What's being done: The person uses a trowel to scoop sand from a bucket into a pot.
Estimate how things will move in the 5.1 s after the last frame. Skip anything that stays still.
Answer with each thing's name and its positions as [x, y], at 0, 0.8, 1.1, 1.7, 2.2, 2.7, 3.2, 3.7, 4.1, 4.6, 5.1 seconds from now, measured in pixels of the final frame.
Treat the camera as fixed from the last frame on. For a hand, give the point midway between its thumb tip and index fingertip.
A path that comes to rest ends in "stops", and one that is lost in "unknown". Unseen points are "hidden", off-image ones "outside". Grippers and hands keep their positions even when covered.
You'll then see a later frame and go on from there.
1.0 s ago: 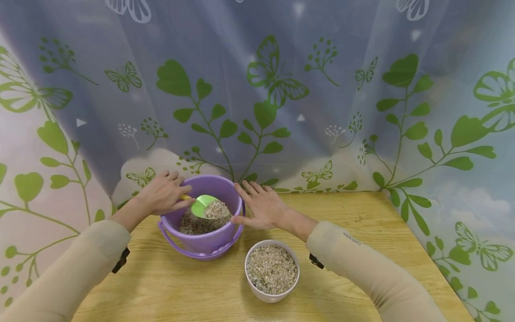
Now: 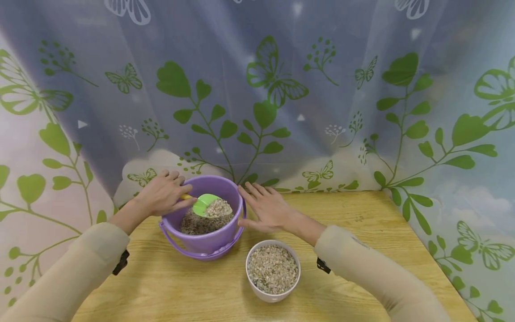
green trowel with yellow handle: [206, 205] [212, 208] [219, 213] [234, 224] [245, 231] [254, 237] [256, 240] stops
left hand: [193, 196] [200, 198] [208, 200] [222, 209] [233, 216] [242, 219] [246, 220] [252, 222] [253, 224] [255, 224] [254, 219]
right hand: [239, 201] [260, 218] [266, 224] [276, 238] [280, 248] [279, 252] stops

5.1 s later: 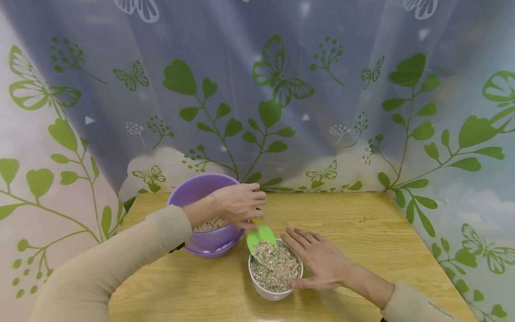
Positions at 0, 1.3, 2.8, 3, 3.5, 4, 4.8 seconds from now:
green trowel with yellow handle: [262, 240] [254, 224] [256, 225] [254, 224] [244, 219] [230, 215] [214, 203]
left hand: [257, 218] [250, 203] [248, 203] [246, 202] [230, 202] [218, 198] [201, 189]

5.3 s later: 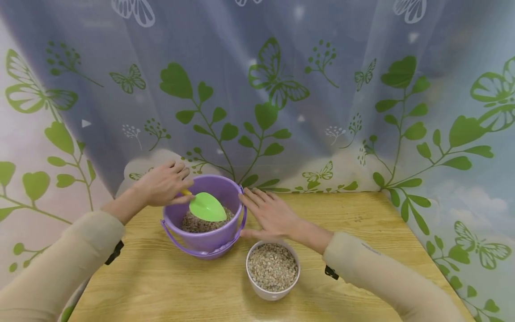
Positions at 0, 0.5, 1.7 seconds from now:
green trowel with yellow handle: [204, 206] [205, 212] [212, 215]
left hand: [193, 193] [197, 197] [206, 200]
right hand: [241, 210] [237, 203] [238, 198]

